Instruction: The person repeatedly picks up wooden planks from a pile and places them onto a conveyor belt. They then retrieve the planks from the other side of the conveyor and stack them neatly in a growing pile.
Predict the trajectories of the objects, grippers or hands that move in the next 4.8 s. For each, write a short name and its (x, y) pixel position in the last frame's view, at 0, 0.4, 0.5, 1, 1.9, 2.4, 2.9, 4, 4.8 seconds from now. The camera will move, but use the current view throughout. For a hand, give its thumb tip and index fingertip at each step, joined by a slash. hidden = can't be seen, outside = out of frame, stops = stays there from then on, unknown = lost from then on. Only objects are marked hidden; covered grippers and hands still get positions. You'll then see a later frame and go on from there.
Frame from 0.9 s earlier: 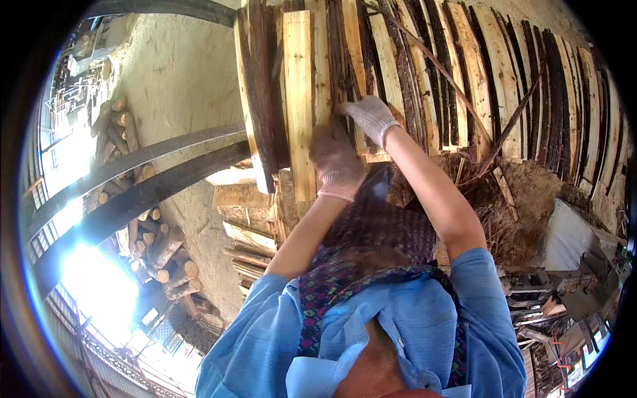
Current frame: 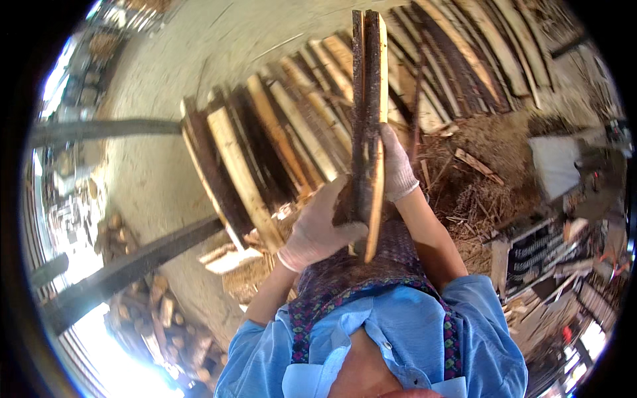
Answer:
bundle of dark bark-edged planks: (368, 134) (501, 160) (516, 169) (566, 243) (576, 208) (582, 240) hidden (590, 226) (590, 226)
pale bark-edged wooden plank: (242, 177) (242, 177) (242, 177) (242, 177) (242, 177) (242, 177) (242, 177) (411, 98) (565, 201)
yellow plank with dark bark edge: (211, 177) (211, 177) (211, 177) (211, 177) (211, 177) (211, 177) (193, 170) (359, 89) (543, 157)
left hand: (359, 217)/(336, 168) (523, 142)/(520, 143) (537, 148)/(535, 161) (589, 253)/(573, 248) (429, 164)/(424, 162) (318, 177)/(301, 170) (215, 178)/(186, 176) (368, 164)/(353, 106) (532, 175)/(528, 147)
right hand: (381, 125)/(360, 131) (514, 210)/(480, 174) (522, 218)/(498, 181) (557, 256)/(546, 242) (583, 203)/(578, 210) (588, 229)/(599, 227) (455, 173)/(470, 151) (416, 99)/(400, 90) (547, 185)/(549, 178)

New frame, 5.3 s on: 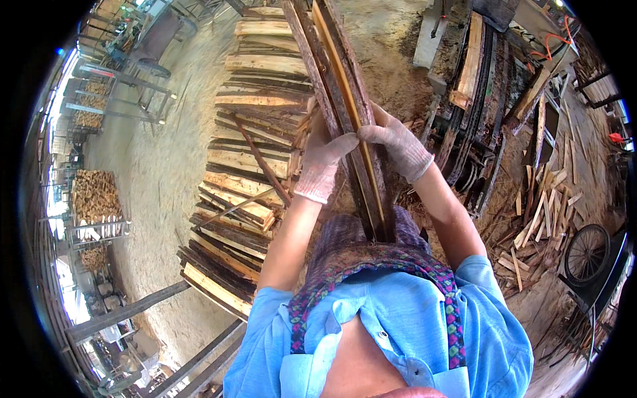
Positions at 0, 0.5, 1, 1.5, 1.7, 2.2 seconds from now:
pale bark-edged wooden plank: (358, 117) (383, 102) (495, 99) (500, 66) (472, 39) (472, 39)
yellow plank with dark bark edge: (333, 119) (334, 112) (302, 121) (303, 115) (306, 106) (351, 75)
left hand: (356, 135)/(342, 103) (365, 117)/(340, 94) (310, 124)/(300, 114) (295, 137)/(282, 130) (315, 124)/(316, 115) (357, 109)/(356, 88)
right hand: (358, 131)/(355, 100) (382, 112)/(375, 87) (484, 76)/(496, 83) (468, 50)/(479, 49) (438, 71)/(453, 54) (412, 122)/(408, 108)

